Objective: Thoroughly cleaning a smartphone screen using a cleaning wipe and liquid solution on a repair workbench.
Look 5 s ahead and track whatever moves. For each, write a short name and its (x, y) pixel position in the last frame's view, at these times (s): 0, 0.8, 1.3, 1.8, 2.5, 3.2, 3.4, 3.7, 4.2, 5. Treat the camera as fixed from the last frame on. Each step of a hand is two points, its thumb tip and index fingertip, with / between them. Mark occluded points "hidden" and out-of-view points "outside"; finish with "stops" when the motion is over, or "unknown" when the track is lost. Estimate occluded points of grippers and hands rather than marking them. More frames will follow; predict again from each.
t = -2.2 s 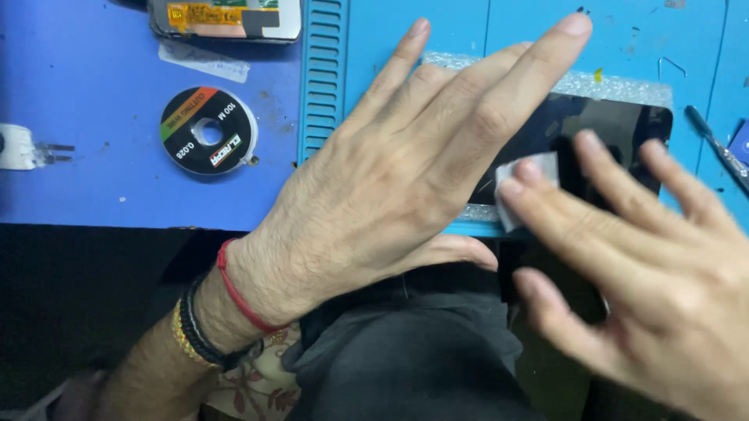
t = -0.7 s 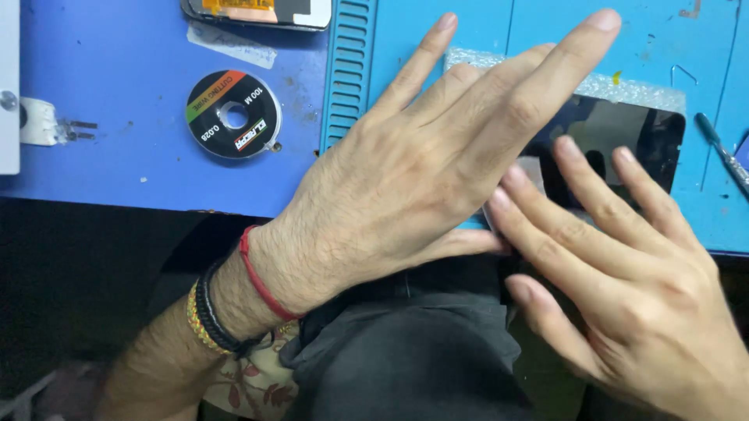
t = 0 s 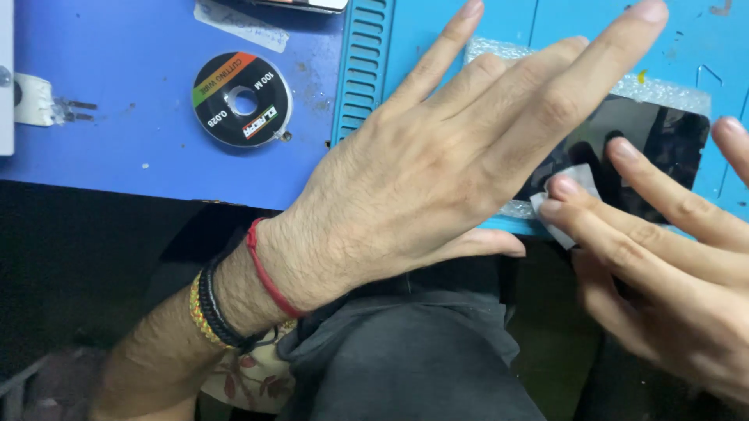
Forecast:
small white cleaning wipe: (566, 202) (598, 210) (626, 199) (593, 174) (583, 116) (582, 142) (547, 99) (537, 113) (546, 109) (558, 103)
left hand: (539, 181)/(632, 50) (523, 261)/(629, 66) (528, 259)/(631, 63) (528, 269)/(639, 60) (537, 264)/outside (539, 240)/outside (548, 241)/outside (564, 213)/outside (534, 248)/outside (532, 250)/outside
right hand: (589, 246)/(544, 198) (604, 266)/(578, 207) (613, 274)/(598, 200) (674, 254)/(701, 149) (582, 228)/(557, 137) (571, 229)/(548, 146) (521, 225)/(507, 139) (538, 223)/(510, 143) (565, 180)/(540, 109) (601, 175)/(543, 98)

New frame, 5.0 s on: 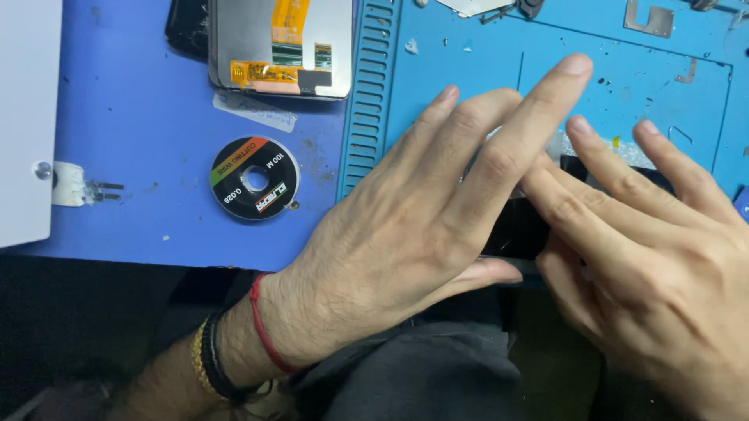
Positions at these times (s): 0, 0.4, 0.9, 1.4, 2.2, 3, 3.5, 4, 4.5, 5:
small white cleaning wipe: (536, 167) (549, 184) (545, 185) (545, 180) (549, 144) (523, 139) (526, 174) (530, 180) (524, 178) (522, 176)
left hand: (521, 294)/(564, 103) (524, 292)/(565, 103) (523, 291)/(569, 105) (521, 295)/(565, 109) (553, 279)/(565, 105) (533, 243)/(551, 65) (545, 260)/(551, 74) (553, 260)/(550, 78) (567, 278)/(553, 76) (545, 275)/(554, 81)
right hand: (579, 232)/(522, 164) (583, 239)/(531, 173) (585, 243)/(527, 180) (579, 248)/(529, 186) (524, 255)/(502, 179) (499, 241)/(482, 161) (512, 261)/(490, 172) (524, 257)/(502, 177) (516, 260)/(489, 176) (513, 263)/(491, 178)

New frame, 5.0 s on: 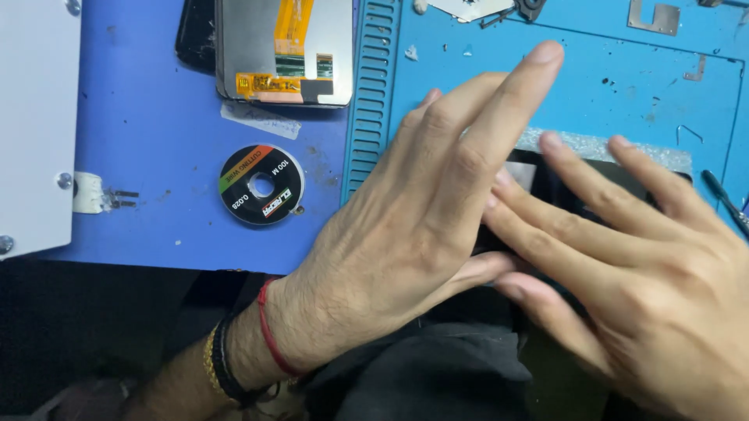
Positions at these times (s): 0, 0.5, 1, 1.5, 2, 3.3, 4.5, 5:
small white cleaning wipe: (511, 184) (502, 186) (513, 232) (502, 156) (487, 242) (478, 241) (497, 252) (488, 251)
left hand: (537, 280)/(532, 94) (542, 247)/(528, 86) (526, 267)/(522, 72) (533, 286)/(533, 63) (534, 289)/(529, 84) (537, 280)/(544, 117) (514, 265)/(543, 138) (510, 264)/(543, 134)
right hand: (504, 268)/(482, 186) (499, 282)/(475, 193) (531, 317)/(494, 233) (483, 272)/(469, 183) (504, 328)/(475, 229) (490, 337)/(465, 248) (522, 299)/(479, 261) (509, 304)/(474, 261)

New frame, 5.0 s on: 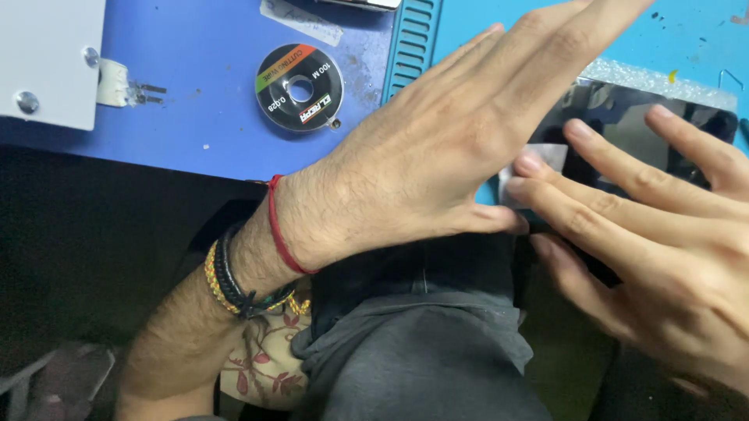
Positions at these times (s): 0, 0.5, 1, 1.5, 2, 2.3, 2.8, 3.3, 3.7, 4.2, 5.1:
small white cleaning wipe: (532, 172) (531, 151) (577, 118) (598, 137) (556, 168) (588, 168) (688, 167) (639, 179) (570, 177) (567, 175) (626, 177)
black smartphone screen: (617, 143) (620, 133) (624, 133) (633, 135) (635, 131) (637, 130) (644, 130) (650, 128) (636, 128) (637, 129) (677, 142)
left hand: (548, 194)/(630, 8) (551, 200)/(636, 7) (548, 233)/(634, 7) (551, 234)/outside (552, 245)/outside (560, 259)/outside (543, 259)/outside (547, 252)/(633, 6) (546, 251)/(614, 14) (548, 252)/(619, 18) (588, 232)/(662, 7)
right hand: (549, 230)/(519, 180) (529, 262)/(518, 166) (573, 225)/(547, 137) (596, 224)/(571, 134) (573, 249)/(546, 163) (601, 247)/(577, 166) (662, 257)/(659, 170) (636, 242)/(611, 181) (600, 215)/(559, 180) (597, 211)/(557, 179) (630, 202)/(629, 191)

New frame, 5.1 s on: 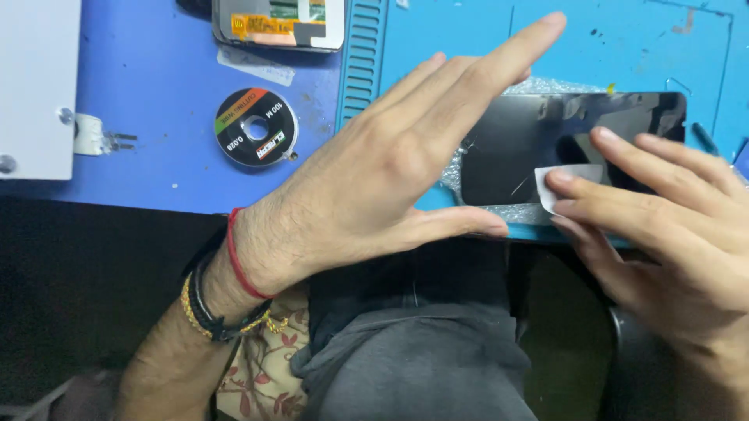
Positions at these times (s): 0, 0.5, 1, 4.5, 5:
small white cleaning wipe: (568, 188) (533, 190) outside hidden hidden
black smartphone screen: (573, 149) (573, 149) (573, 149) (548, 143) (534, 145)
left hand: (527, 244)/(540, 44) (535, 214)/(520, 200) (169, 10)/(215, 4) (503, 227)/(503, 70) (497, 238)/(498, 73)
right hand: (574, 212)/(569, 202) (558, 163)/(553, 146) unknown

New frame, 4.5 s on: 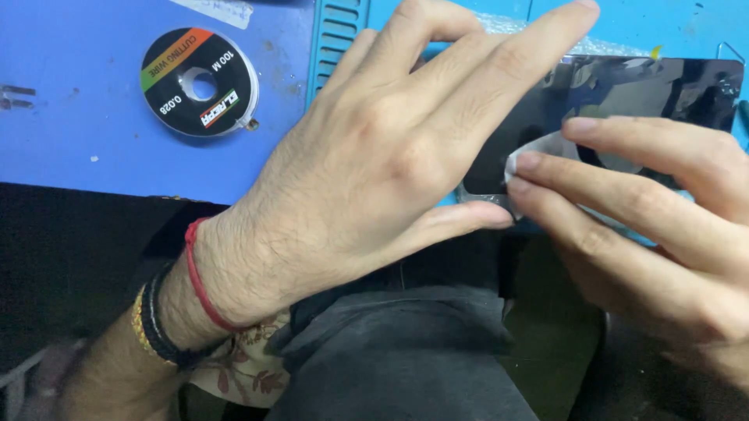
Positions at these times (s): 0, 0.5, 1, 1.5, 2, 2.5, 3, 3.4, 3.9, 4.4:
small white cleaning wipe: hidden hidden (562, 159) (549, 170) (545, 169) (538, 170) (556, 169) (523, 156) (531, 145) (497, 159)
black smartphone screen: (603, 126) (565, 131) (551, 139) (534, 145) (534, 143) (542, 144) (544, 146) (560, 145) (569, 151) (580, 146)
left hand: (524, 225)/(569, 16) (515, 238)/(561, 21) (514, 215)/(557, 4) (513, 229)/(555, 16) (512, 240)/(558, 21) (510, 247)/(561, 27) (517, 244)/(574, 10) (506, 269)/(578, 30) (517, 277)/(576, 21) (520, 220)/outside

